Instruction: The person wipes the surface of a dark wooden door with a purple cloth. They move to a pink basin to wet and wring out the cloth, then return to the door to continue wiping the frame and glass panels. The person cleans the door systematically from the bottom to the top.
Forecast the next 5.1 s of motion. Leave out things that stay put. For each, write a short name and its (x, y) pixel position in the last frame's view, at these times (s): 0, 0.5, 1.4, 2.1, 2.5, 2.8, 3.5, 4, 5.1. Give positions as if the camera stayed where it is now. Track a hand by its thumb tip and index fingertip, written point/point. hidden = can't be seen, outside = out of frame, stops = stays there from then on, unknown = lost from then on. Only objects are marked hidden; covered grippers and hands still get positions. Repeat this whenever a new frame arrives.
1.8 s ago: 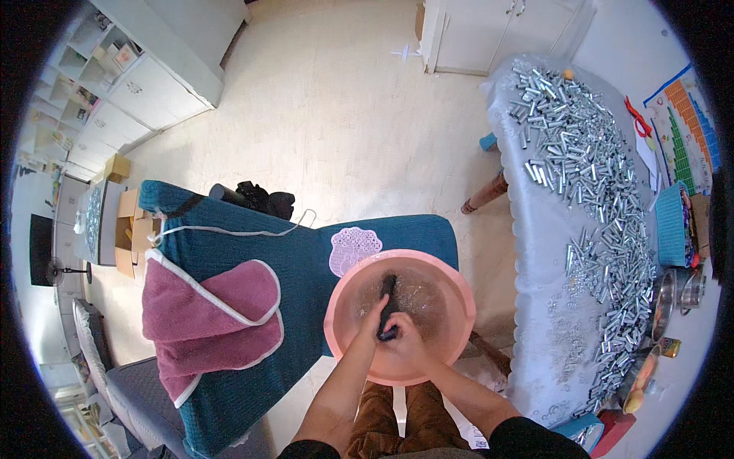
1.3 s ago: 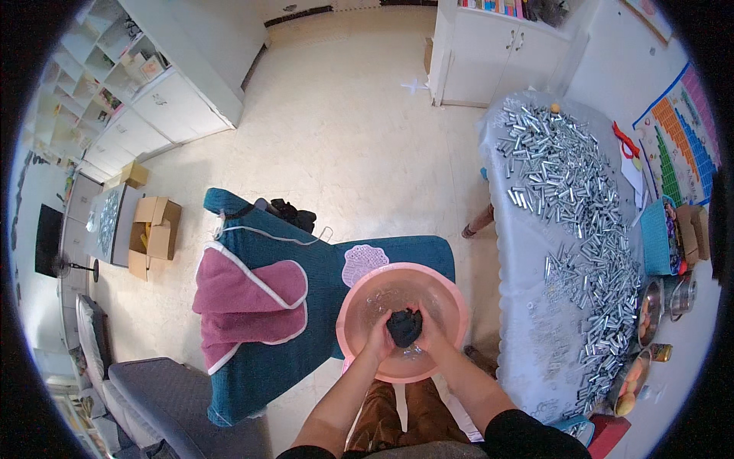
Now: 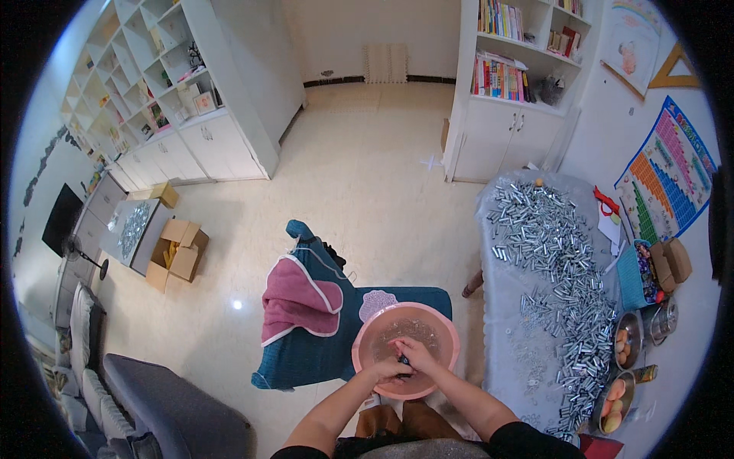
purple cloth with black backing: (403, 364) (405, 351) (403, 343) (400, 341) (397, 327) (384, 328) (246, 394) outside hidden
left hand: (414, 371)/(413, 367) (404, 359)/(403, 348) (405, 356)/(402, 350) (399, 333)/(402, 322) (389, 329)/(387, 318) (382, 343)/(373, 326) (220, 396)/(206, 379) outside unknown
right hand: (396, 342)/(389, 342) (405, 332)/(399, 332) (403, 353)/(397, 335) (399, 345)/(395, 336) (406, 343)/(391, 322) (393, 327)/(386, 317) (264, 392)/(263, 381) outside/(168, 458) unknown

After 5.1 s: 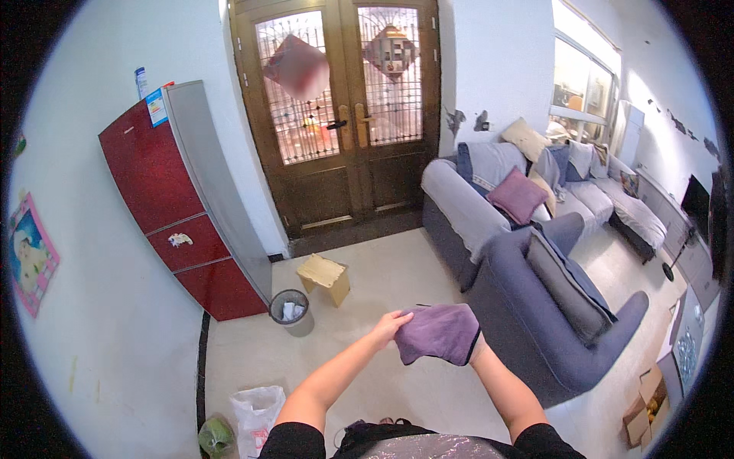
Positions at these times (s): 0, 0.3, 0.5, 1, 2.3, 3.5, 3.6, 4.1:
purple cloth with black backing: (438, 333) (393, 283) (376, 258) (381, 221) (351, 148) (283, 130) (287, 136) (284, 83)
left hand: (409, 310)/(415, 314) (372, 255)/(377, 258) (382, 236)/(385, 240) (391, 210)/(391, 207) (307, 179)/(302, 180) (287, 175)/(282, 177) (288, 176)/(283, 178) (279, 179)/(275, 181)
right hand: (439, 326)/(426, 315) (435, 288)/(427, 283) (414, 266)/(410, 265) (386, 214)/(377, 219) (352, 142)/(347, 143) (279, 129)/(274, 128) (280, 136)/(277, 136) (280, 83)/(278, 78)

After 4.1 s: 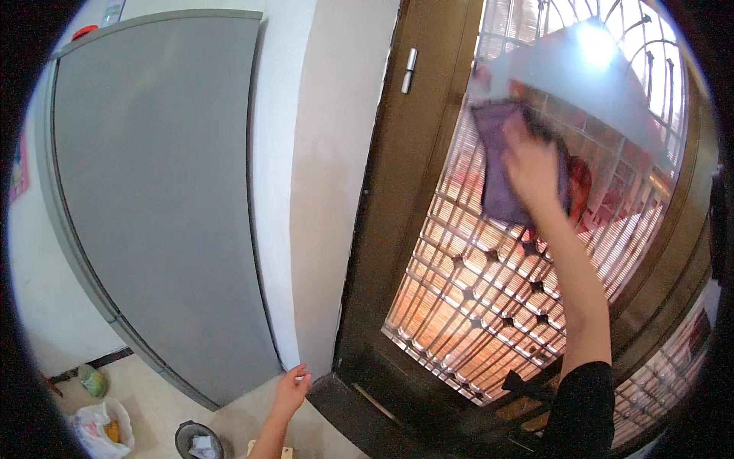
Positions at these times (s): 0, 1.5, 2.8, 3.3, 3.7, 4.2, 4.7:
purple cloth with black backing: (516, 163) (416, 149) (437, 46) (499, 22) (478, 46) (646, 132) (531, 171)
left hand: (304, 378)/(300, 366) (322, 313)/(327, 301) (408, 184)/(404, 142) (404, 185)/(402, 142) (405, 187)/(399, 142) (405, 187)/(399, 141) (398, 189)/(392, 142)
right hand: (503, 152)/(508, 131) (403, 150)/(397, 135) (427, 41)/(421, 24) (476, 8)/(492, 4) (464, 31)/(470, 12) (620, 110)/(626, 115) (519, 165)/(521, 129)

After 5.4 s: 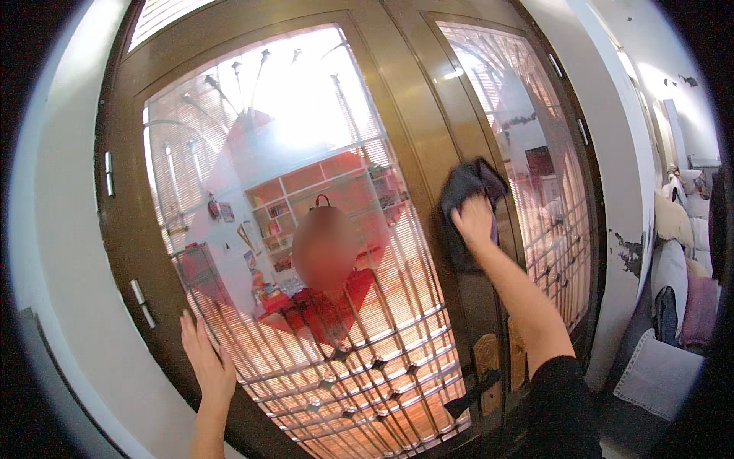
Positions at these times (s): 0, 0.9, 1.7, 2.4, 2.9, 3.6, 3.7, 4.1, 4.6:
purple cloth with black backing: (470, 209) (418, 96) (453, 224) (424, 202) (449, 203) (410, 76) (377, 76) (370, 359) (457, 212)
left hand: (219, 347)/(200, 316) (328, 199)/(324, 177) (325, 214)/(323, 185) (321, 214)/(321, 186) (326, 211)/(324, 183) (327, 209)/(326, 177) (319, 210)/(319, 175) (277, 284)/(265, 253) (283, 404)/(277, 387)
right hand: (454, 207)/(465, 194) (400, 82)/(411, 58) (429, 220)/(433, 182) (409, 190)/(396, 177) (448, 174)/(445, 166) (387, 77)/(400, 51) (349, 79)/(359, 53) (374, 370)/(347, 369) (441, 218)/(445, 191)

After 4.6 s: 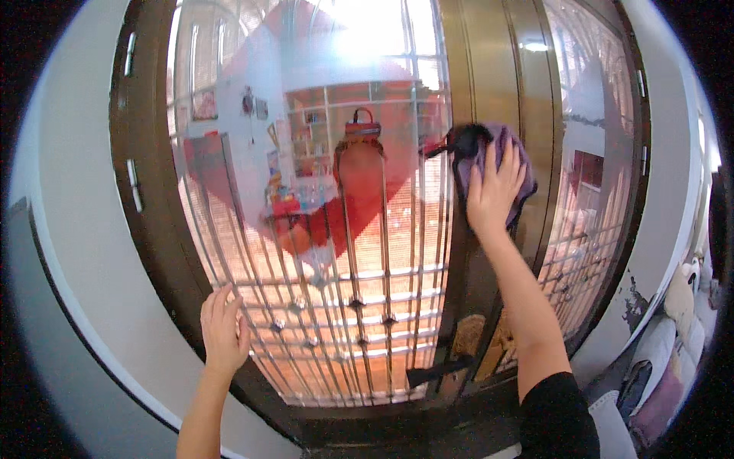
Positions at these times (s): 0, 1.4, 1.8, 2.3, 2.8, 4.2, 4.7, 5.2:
purple cloth with black backing: (491, 172) (479, 195) (477, 201) (477, 201) (472, 204) (302, 70) outside outside
left hand: (238, 320)/(236, 301) outside/(258, 448) (300, 439)/(277, 414) (334, 410)/(277, 371) (346, 387)/(296, 346) (241, 209)/(207, 145) (165, 57)/(150, 20) unknown
right hand: (471, 171)/(486, 145) (469, 191)/(468, 166) (465, 200)/(465, 173) (463, 202)/(464, 174) (460, 212)/(459, 183) (292, 93)/(278, 55) outside outside

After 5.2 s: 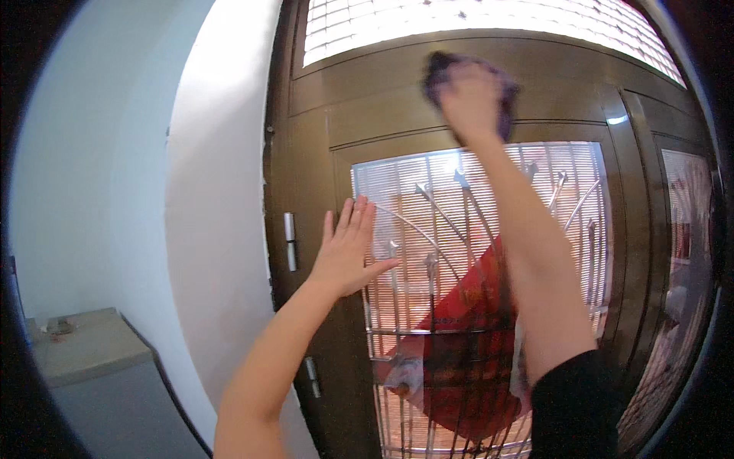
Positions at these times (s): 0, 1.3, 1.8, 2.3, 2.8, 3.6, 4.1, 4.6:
purple cloth with black backing: (470, 96) (592, 71) (551, 61) (617, 110) (580, 92) (684, 197) (566, 101) (420, 122)
right hand: (445, 84)/(457, 73) (578, 58)/(584, 47) (543, 58)/(546, 42) (614, 117)/(616, 101) (553, 89)/(566, 75) (679, 176)/(682, 171) (538, 98)/(540, 92) (420, 136)/(418, 128)

